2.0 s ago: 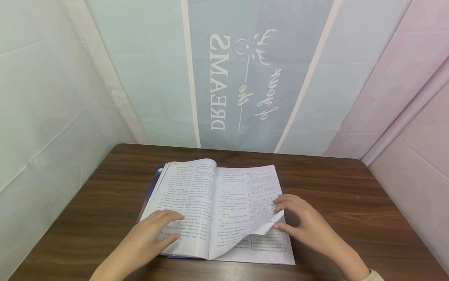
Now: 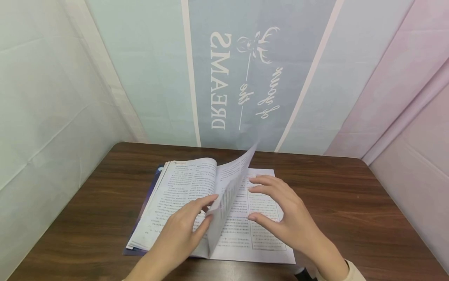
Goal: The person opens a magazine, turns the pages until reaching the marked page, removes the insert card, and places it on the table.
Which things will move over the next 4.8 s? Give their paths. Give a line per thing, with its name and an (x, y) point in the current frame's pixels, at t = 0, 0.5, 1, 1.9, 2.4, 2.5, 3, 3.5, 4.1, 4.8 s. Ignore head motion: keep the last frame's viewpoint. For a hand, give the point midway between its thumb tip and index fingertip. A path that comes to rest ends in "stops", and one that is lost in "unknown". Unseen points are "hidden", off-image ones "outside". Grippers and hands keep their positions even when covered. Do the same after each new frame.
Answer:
left hand: (217, 210) (181, 205) (160, 207) (152, 227) (153, 233) (153, 233) (153, 234) (160, 229) (192, 220) (230, 225)
right hand: (252, 205) (270, 213) (282, 221) (288, 241) (288, 245) (288, 245) (286, 241) (281, 230) (274, 219) (252, 213)

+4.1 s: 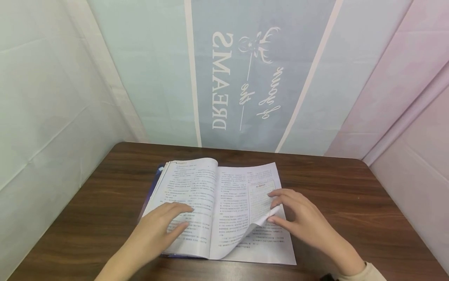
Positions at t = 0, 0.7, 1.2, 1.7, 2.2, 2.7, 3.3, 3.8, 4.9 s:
left hand: (193, 220) (231, 225) (241, 221) (231, 214) (198, 206) (171, 205) (158, 221) (155, 232) (156, 235)
right hand: (275, 219) (253, 213) (249, 211) (249, 207) (263, 217) (275, 226) (284, 236) (288, 242) (287, 242)

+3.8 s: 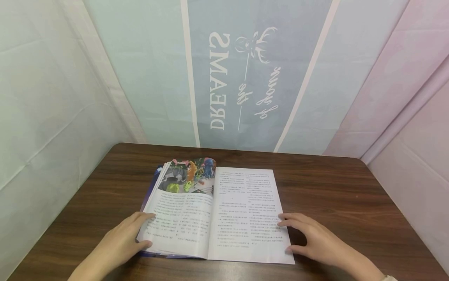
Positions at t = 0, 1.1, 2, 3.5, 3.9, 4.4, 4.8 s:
left hand: (153, 233) (155, 236) (182, 222) (231, 229) (208, 221) (175, 218) (162, 221)
right hand: (286, 242) (286, 241) (278, 218) (245, 219) (252, 222) (267, 224) (280, 229)

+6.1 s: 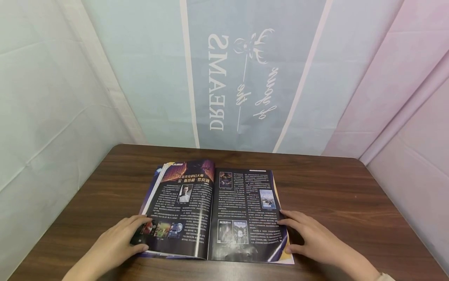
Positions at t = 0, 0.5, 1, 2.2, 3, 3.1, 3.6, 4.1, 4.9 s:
left hand: (151, 238) (152, 238) (172, 227) (240, 218) (228, 209) (223, 208) (185, 208) (152, 214) (143, 233)
right hand: (284, 239) (284, 230) (280, 220) (249, 204) (249, 199) (251, 201) (263, 211) (275, 221) (283, 238)

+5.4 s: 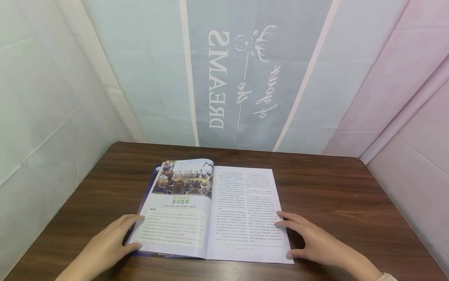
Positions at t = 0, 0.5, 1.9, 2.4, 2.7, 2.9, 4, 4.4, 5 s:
left hand: (142, 236) (144, 234) (230, 227) (238, 218) (235, 214) (231, 211) (170, 210) (153, 220) (144, 230)
right hand: (284, 244) (284, 241) (262, 211) (251, 207) (250, 201) (254, 200) (284, 220) (290, 230) (286, 241)

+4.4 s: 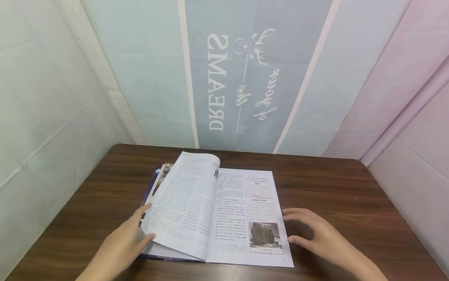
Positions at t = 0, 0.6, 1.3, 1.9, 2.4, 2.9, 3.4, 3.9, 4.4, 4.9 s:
left hand: (152, 223) (144, 233) (145, 234) (170, 230) (210, 232) (238, 235) (245, 226) (233, 218) (210, 200) (183, 197)
right hand: (290, 232) (286, 244) (285, 244) (284, 237) (281, 226) (271, 216) (256, 211) (250, 209) (260, 198) (269, 201)

